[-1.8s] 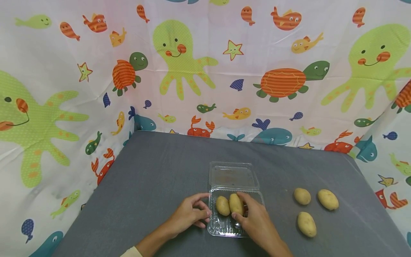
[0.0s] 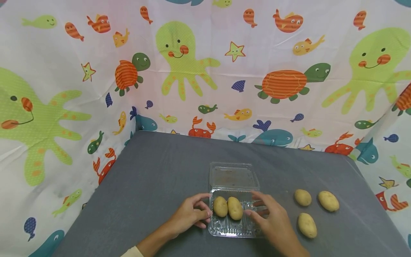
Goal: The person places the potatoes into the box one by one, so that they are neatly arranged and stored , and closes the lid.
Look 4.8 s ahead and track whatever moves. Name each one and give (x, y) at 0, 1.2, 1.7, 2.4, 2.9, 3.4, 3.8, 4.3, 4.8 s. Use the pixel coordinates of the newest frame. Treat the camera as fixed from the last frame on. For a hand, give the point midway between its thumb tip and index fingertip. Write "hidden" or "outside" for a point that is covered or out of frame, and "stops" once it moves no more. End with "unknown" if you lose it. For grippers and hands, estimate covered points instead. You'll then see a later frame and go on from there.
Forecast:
right hand: (248, 201) (280, 199) (291, 202) (303, 206) (304, 212) (303, 219) (302, 224) stops

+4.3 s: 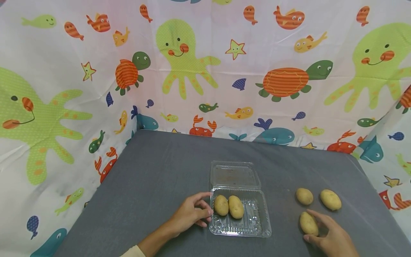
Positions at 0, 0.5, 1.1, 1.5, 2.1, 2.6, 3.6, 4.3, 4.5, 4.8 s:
yellow oval potato: (309, 224) (309, 224) (309, 224) (309, 223) (306, 222) (303, 218) (295, 211) (284, 206) (282, 206) (279, 205)
right hand: (304, 224) (304, 224) (303, 223) (303, 223) (302, 221) (299, 215) (290, 206) (280, 201) (279, 202) (276, 202)

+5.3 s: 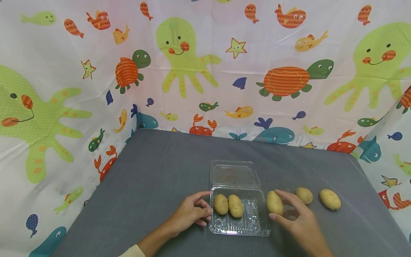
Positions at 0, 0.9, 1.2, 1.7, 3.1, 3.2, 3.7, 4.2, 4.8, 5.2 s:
yellow oval potato: (275, 203) (265, 204) (263, 203) (257, 205) (250, 206) stops
right hand: (271, 200) (262, 201) (260, 201) (254, 202) (248, 205) (248, 206) (248, 206) (250, 203) (260, 197) (267, 194)

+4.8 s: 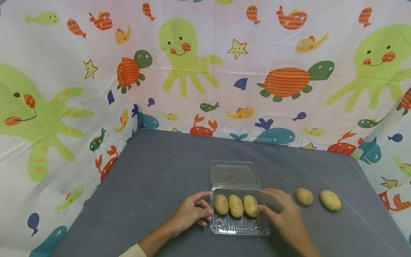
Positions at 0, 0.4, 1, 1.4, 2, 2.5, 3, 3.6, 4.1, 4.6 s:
right hand: (260, 198) (268, 194) (287, 192) (301, 193) (318, 195) (326, 197) stops

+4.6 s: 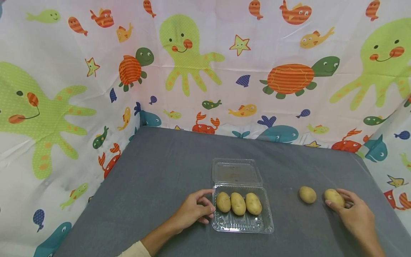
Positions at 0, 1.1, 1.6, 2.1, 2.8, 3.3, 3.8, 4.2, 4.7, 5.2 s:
plump yellow potato: (334, 198) (334, 197) (329, 196) (326, 194) (316, 193) (307, 195) (299, 197) (293, 199) (286, 201) (278, 202)
right hand: (332, 194) (333, 195) (329, 193) (326, 190) (315, 189) (305, 191) (297, 194) (291, 196) (285, 199) (277, 200)

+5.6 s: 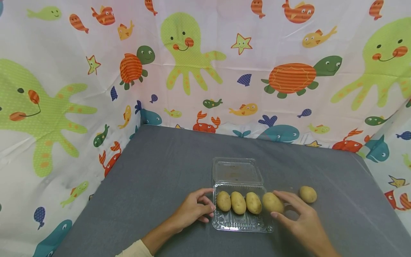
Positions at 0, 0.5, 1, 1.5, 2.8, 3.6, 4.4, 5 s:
plump yellow potato: (273, 203) (266, 206) (259, 209) (252, 212) (232, 216) (227, 216) stops
right hand: (272, 202) (265, 205) (258, 207) (251, 211) (230, 213) (227, 214) (229, 213) (240, 208)

